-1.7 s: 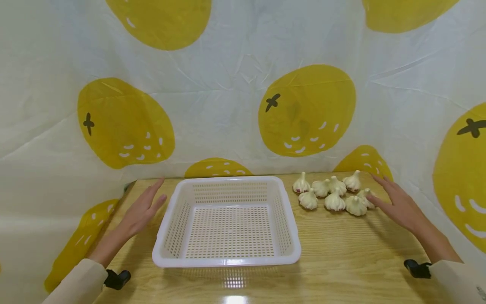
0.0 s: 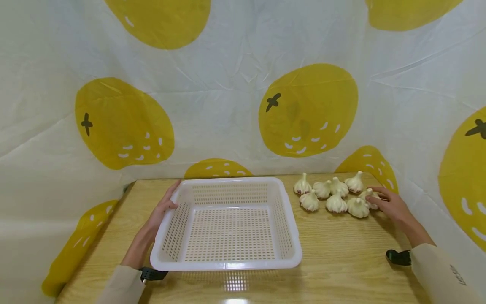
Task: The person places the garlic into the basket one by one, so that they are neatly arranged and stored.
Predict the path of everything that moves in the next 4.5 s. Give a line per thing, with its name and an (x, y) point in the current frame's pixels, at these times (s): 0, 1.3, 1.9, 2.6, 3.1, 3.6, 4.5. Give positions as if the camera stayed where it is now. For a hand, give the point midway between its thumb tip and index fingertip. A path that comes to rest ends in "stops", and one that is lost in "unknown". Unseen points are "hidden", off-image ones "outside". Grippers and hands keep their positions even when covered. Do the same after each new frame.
white garlic bulb: (370, 199) (372, 195) (369, 186) (365, 181) (350, 181) (345, 181) (344, 181)
right hand: (375, 193) (379, 189) (373, 181) (371, 177) (356, 178) (349, 178) (348, 179)

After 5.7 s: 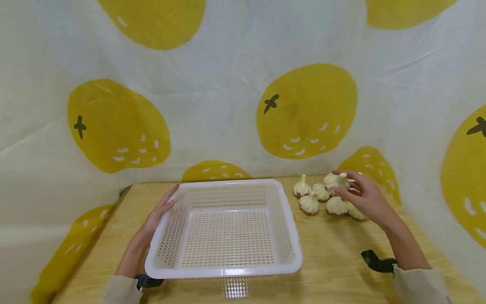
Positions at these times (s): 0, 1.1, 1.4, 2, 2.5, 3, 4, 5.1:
white garlic bulb: (336, 183) (328, 186) (325, 188) (322, 190) (319, 191) (311, 195) (291, 193) (271, 185)
right hand: (339, 183) (333, 185) (330, 186) (326, 189) (321, 192) (314, 195) (292, 194) (272, 187)

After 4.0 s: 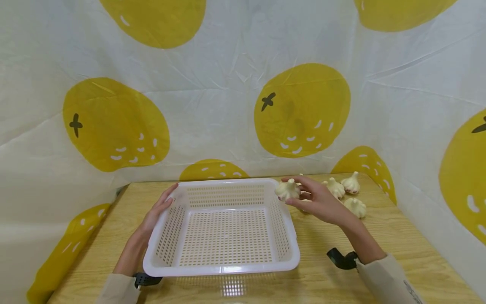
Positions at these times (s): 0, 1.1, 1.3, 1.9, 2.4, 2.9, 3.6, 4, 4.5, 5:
white garlic bulb: (288, 191) (269, 183) (264, 182) (248, 180) (230, 186) (220, 188) (209, 190) (203, 192) (198, 194) (195, 197)
right hand: (289, 192) (269, 186) (265, 184) (247, 183) (229, 189) (219, 192) (208, 194) (203, 195) (198, 196) (195, 198)

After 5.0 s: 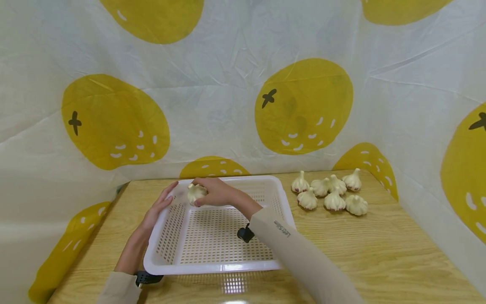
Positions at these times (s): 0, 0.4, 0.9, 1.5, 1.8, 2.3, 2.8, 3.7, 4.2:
white garlic bulb: (196, 194) (195, 197) (194, 202) (195, 206) (195, 208) stops
right hand: (196, 195) (194, 199) (195, 206) (197, 209) (197, 210) stops

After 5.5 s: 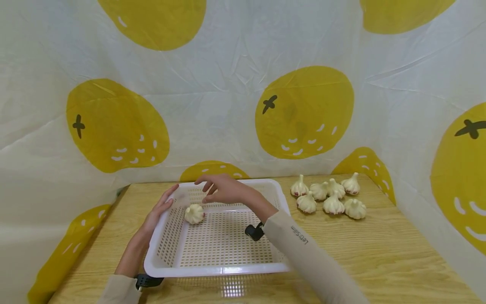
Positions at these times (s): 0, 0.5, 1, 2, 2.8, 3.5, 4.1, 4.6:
right hand: (202, 195) (213, 184) (238, 175) (315, 170) (350, 179) (360, 194) (358, 203) (359, 206)

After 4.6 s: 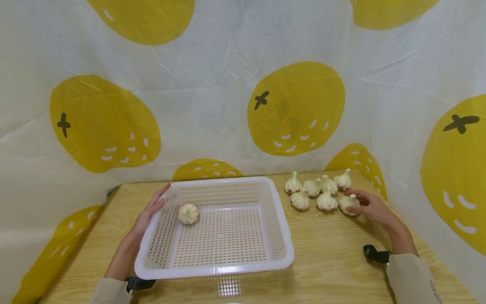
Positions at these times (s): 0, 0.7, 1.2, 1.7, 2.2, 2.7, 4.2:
white garlic bulb: (349, 205) (350, 204) (350, 199) (350, 196) (348, 192) (346, 190) (339, 186)
right hand: (352, 201) (352, 200) (352, 196) (352, 193) (350, 189) (347, 188) (340, 185)

